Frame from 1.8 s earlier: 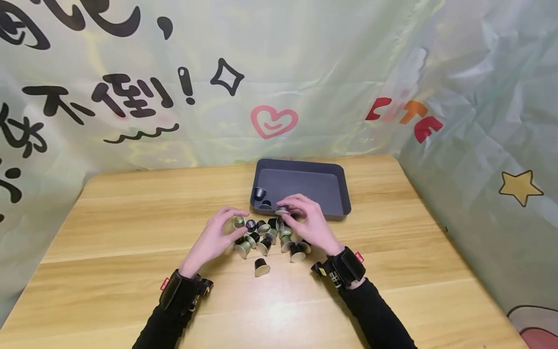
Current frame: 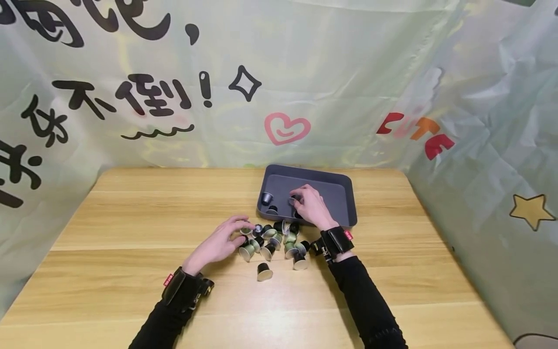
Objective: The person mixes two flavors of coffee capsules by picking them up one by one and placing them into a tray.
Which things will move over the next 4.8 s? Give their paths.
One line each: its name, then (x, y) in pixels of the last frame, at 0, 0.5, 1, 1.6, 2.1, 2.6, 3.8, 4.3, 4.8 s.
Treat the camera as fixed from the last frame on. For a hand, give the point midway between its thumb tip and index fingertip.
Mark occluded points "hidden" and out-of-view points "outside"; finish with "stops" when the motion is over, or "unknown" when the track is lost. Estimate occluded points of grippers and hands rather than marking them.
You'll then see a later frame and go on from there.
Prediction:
green coffee capsule: (246, 231) (246, 231) (246, 231) (246, 231) (243, 229) (242, 231) (248, 222) (258, 204) (274, 205)
left hand: (252, 235) (252, 235) (252, 236) (251, 235) (251, 236) (248, 231) (252, 217) (267, 205) (274, 197)
right hand: (297, 198) (301, 199) (306, 204) stops

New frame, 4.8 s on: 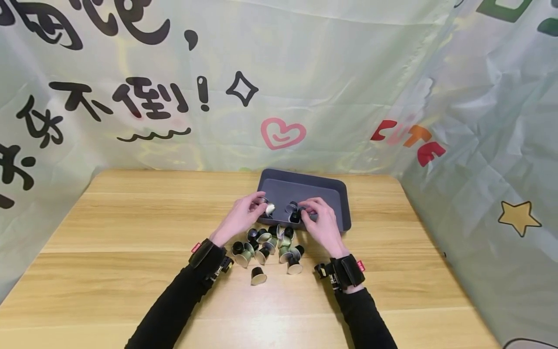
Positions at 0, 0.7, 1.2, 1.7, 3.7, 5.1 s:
green coffee capsule: (269, 208) (288, 209) stops
green coffee capsule: (283, 249) (283, 249) (283, 249) (283, 249) (280, 240) (281, 235)
left hand: (270, 201) (241, 221) (242, 224) unknown
right hand: (305, 209) (306, 210) (300, 216) (293, 226) (281, 242) (278, 241)

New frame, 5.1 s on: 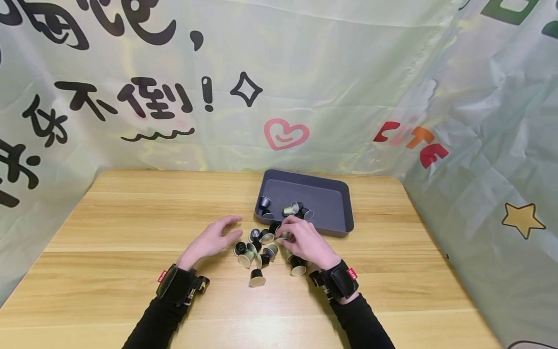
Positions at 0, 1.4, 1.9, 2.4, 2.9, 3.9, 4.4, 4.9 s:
green coffee capsule: (284, 236) (313, 207) hidden hidden hidden hidden hidden hidden
right hand: (281, 241) (315, 206) (314, 204) (313, 206) stops

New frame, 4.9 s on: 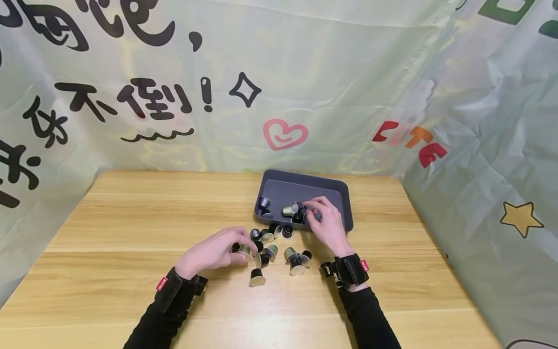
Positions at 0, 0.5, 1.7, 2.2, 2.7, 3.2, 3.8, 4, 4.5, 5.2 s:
green coffee capsule: (245, 251) (249, 237) (267, 209) (269, 182) stops
left hand: (256, 259) (260, 239) (277, 210) (260, 208) (250, 226) stops
right hand: (310, 208) (310, 208) (310, 208) (311, 208) (306, 212) (297, 223) (286, 239) (279, 246) (272, 250) (271, 254)

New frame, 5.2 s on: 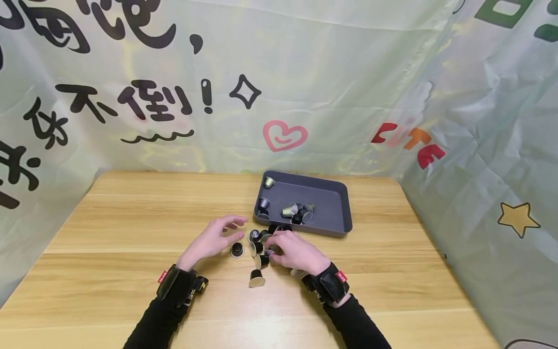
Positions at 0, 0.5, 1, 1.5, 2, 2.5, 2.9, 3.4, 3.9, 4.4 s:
green coffee capsule: (271, 251) (274, 243) (298, 212) (321, 208) (318, 214) (316, 219) stops
right hand: (271, 255) (274, 244) (302, 213) (324, 207) (322, 212) (323, 215) (322, 209) stops

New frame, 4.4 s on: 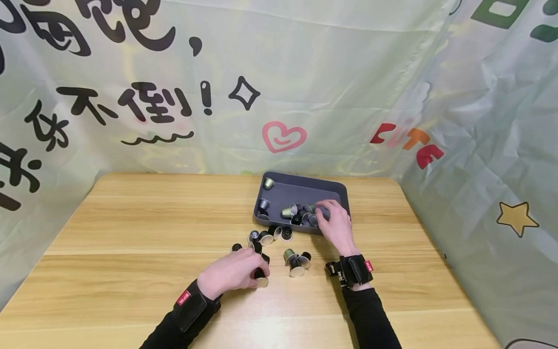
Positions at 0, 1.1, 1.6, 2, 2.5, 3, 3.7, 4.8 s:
black coffee capsule: (261, 278) (264, 256) (269, 221) (277, 217) stops
left hand: (268, 285) (273, 259) (278, 224) (275, 211) (250, 224) (246, 227) stops
right hand: (321, 208) (320, 208) (320, 208) (320, 208) (315, 210) (308, 216) (293, 237) (291, 243)

